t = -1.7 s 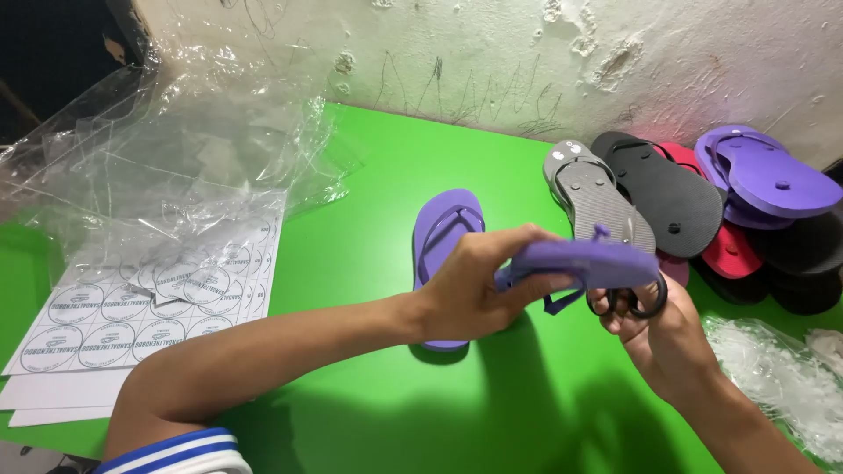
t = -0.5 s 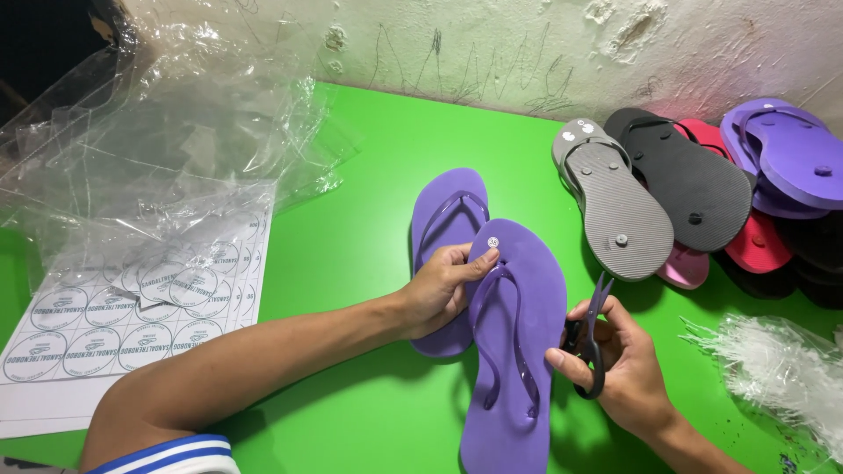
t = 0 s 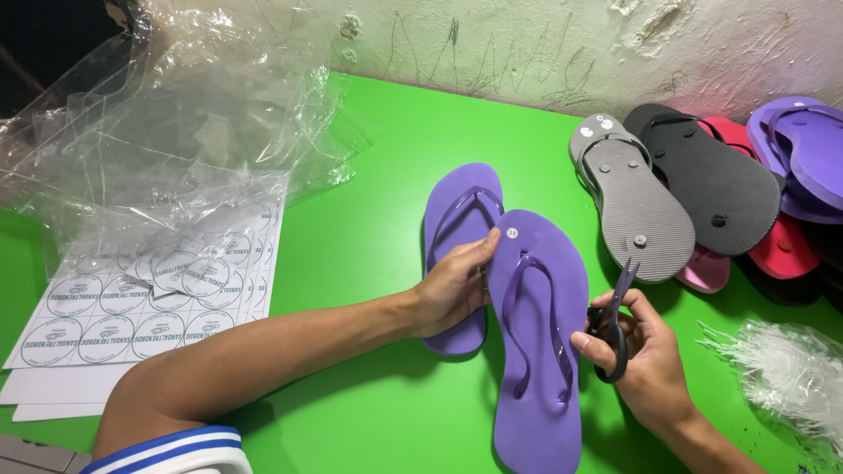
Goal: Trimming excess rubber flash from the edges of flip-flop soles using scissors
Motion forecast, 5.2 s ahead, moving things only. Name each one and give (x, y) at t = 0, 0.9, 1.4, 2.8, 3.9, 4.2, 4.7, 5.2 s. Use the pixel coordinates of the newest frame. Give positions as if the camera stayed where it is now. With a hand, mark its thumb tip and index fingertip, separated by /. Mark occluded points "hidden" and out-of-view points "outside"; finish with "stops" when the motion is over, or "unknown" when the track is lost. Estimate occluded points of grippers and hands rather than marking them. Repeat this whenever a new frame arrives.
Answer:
purple flip-flop: (539, 345) (540, 359) (480, 355) (507, 354) (506, 360) (510, 358) (510, 357) (515, 350)
black-handled scissors: (613, 316) (620, 355) (572, 342) (596, 301) (607, 304) (603, 296) (605, 297) (582, 318)
left hand: (500, 233)/(523, 252) (513, 298)/(524, 242) (502, 261)/(533, 256) (530, 280)/(538, 290) (539, 300)/(553, 271) (540, 297)/(556, 270) (533, 287)/(545, 265) (514, 266)/(509, 222)
right hand: (574, 340)/(594, 312) (568, 374)/(605, 335) (544, 372)/(568, 330) (561, 323)/(595, 287) (617, 311)/(623, 290) (616, 305)/(620, 288) (611, 305)/(618, 287) (547, 346)/(576, 311)

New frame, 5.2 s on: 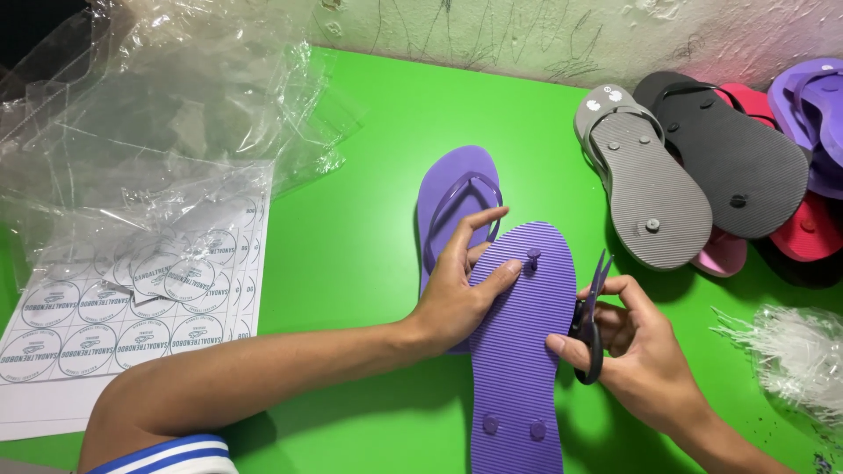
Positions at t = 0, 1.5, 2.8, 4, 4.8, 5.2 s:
purple flip-flop: (519, 350) (564, 381) (560, 352) (593, 353) (610, 355) (599, 348)
black-handled scissors: (590, 313) (604, 287) (576, 329) (592, 310) (610, 292) (584, 301)
left hand: (518, 263)/(510, 213) (535, 327)/(559, 269) (519, 287)/(527, 280) (528, 276)/(530, 287) (524, 277)/(539, 265) (521, 274)/(536, 262)
right hand: (554, 344)/(584, 306) (559, 305)/(600, 273) (541, 394)/(575, 301) (583, 358)/(603, 321) (615, 308)/(596, 271) (595, 341)/(595, 298)

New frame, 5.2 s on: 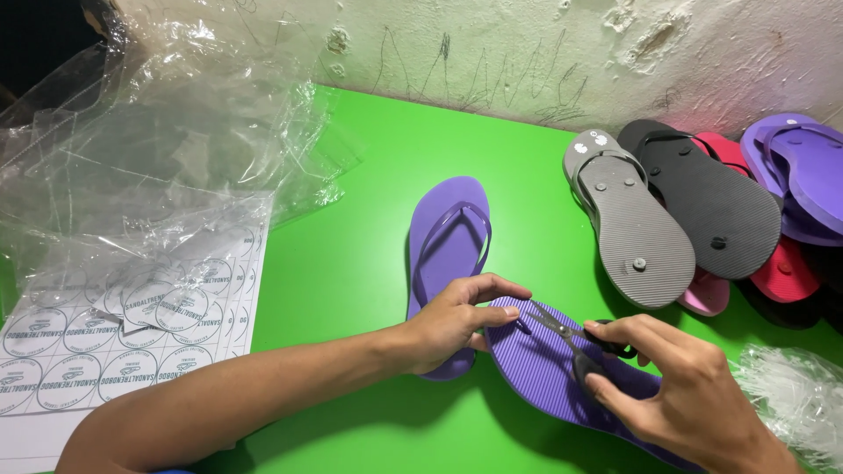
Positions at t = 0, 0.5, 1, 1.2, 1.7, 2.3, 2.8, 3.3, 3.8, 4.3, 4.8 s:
purple flip-flop: (593, 388) (593, 375) (589, 373) stops
black-handled scissors: (577, 340) (571, 350) (569, 346) (568, 346) (570, 348) (573, 345) (570, 351) stops
left hand: (516, 311)/(529, 300) (512, 309)/(522, 296) (514, 310)/(522, 295) (513, 310)/(522, 296) (514, 311)/(522, 297) (515, 309)/(523, 298) (515, 308)/(516, 310) (514, 310)/(513, 311) stops
right hand: (589, 380)/(588, 338) (591, 385)/(586, 345) (590, 381)/(582, 345) (589, 379)/(585, 345) (592, 379)/(585, 340) (593, 382)/(591, 346) (592, 387)/(586, 351) (589, 390)/(597, 367) (582, 397)/(582, 365) (588, 390)/(583, 354) (590, 386)/(583, 355)

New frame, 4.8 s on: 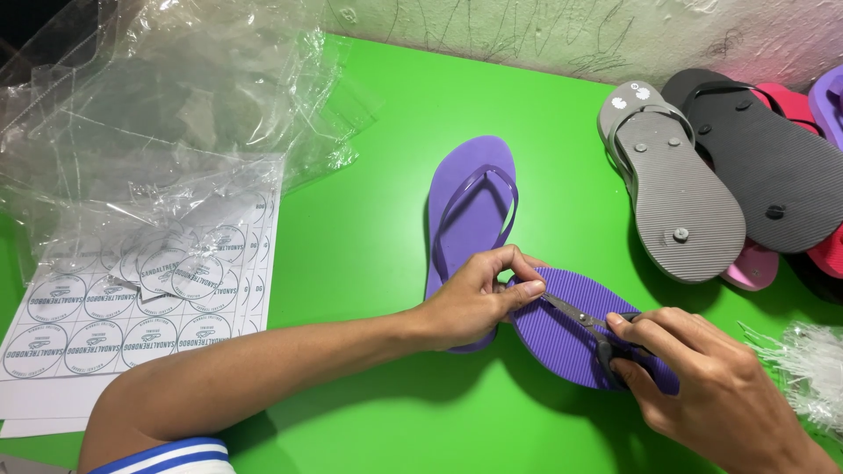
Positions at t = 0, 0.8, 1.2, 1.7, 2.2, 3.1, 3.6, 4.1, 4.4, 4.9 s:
purple flip-flop: (615, 349) (615, 350) (615, 348) (620, 347) (624, 345) (591, 385) (572, 369) (572, 359) (574, 365) (531, 388)
black-handled scissors: (597, 329) (595, 328) (596, 328) (595, 329) (635, 283) (619, 314) (627, 317) (647, 331) (672, 335) (653, 318)
left hand: (541, 285)/(535, 289) (540, 285)/(534, 288) (540, 285)/(533, 289) (541, 284)/(534, 289) (551, 305)/(549, 263) (557, 295)/(541, 278) (553, 276)/(558, 270) (606, 407)/(588, 240) (590, 423)/(603, 271) (583, 383)/(611, 298)
right hand: (620, 364)/(615, 331) (612, 366)/(611, 333) (615, 366)/(611, 334) (617, 362)/(614, 332) (635, 323)/(653, 264) (598, 352)/(613, 306) (596, 352)/(620, 305) (601, 359)/(642, 314) (639, 367)/(653, 327) (614, 353)/(631, 287)

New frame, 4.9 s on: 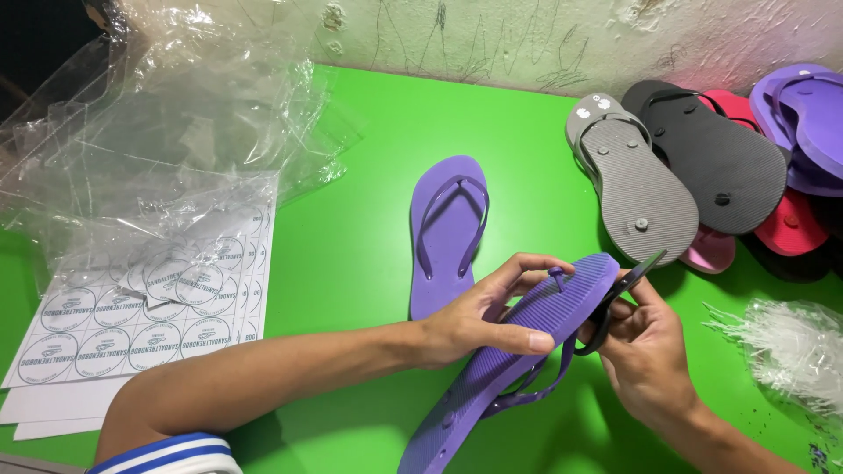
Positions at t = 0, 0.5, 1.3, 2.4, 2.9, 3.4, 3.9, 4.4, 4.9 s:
purple flip-flop: (507, 362) (509, 365) (490, 285) (467, 283) stops
black-handled scissors: (615, 295) (639, 289) (639, 287) (591, 336) (575, 340) stops
left hand: (543, 342)/(569, 273) (551, 362)/(559, 286) (550, 332)/(564, 298) (526, 308)/(524, 301) stops
right hand: (581, 328)/(595, 270) (596, 314)/(621, 276) (601, 310)/(612, 274) (580, 374)/(598, 329) (575, 374)/(588, 332) (584, 368)/(588, 337) (582, 374)/(581, 342) (576, 378)/(588, 343) (582, 366)/(585, 333)

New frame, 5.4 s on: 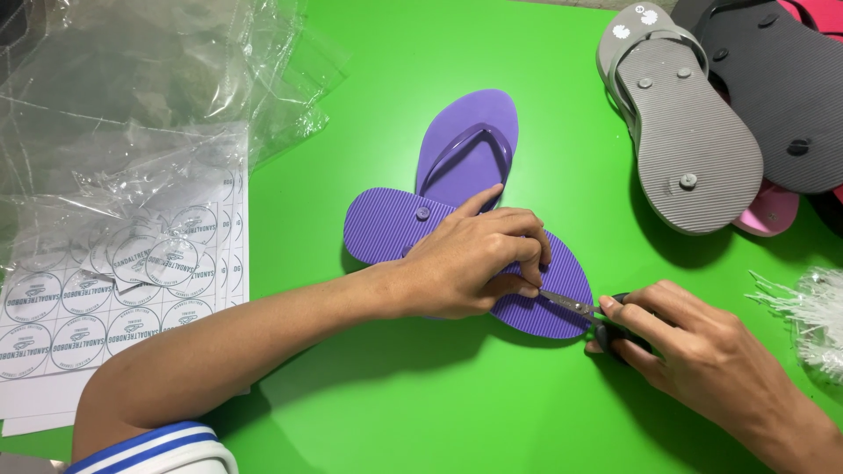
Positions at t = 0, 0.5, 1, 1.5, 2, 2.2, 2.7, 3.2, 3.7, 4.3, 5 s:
right hand: (615, 338)/(605, 306) (610, 343)/(611, 311) (614, 339)/(607, 305) (597, 353)/(606, 324) (591, 360)/(609, 324) (590, 360)/(608, 322) (589, 359)/(605, 325) (595, 357)/(595, 307) stops

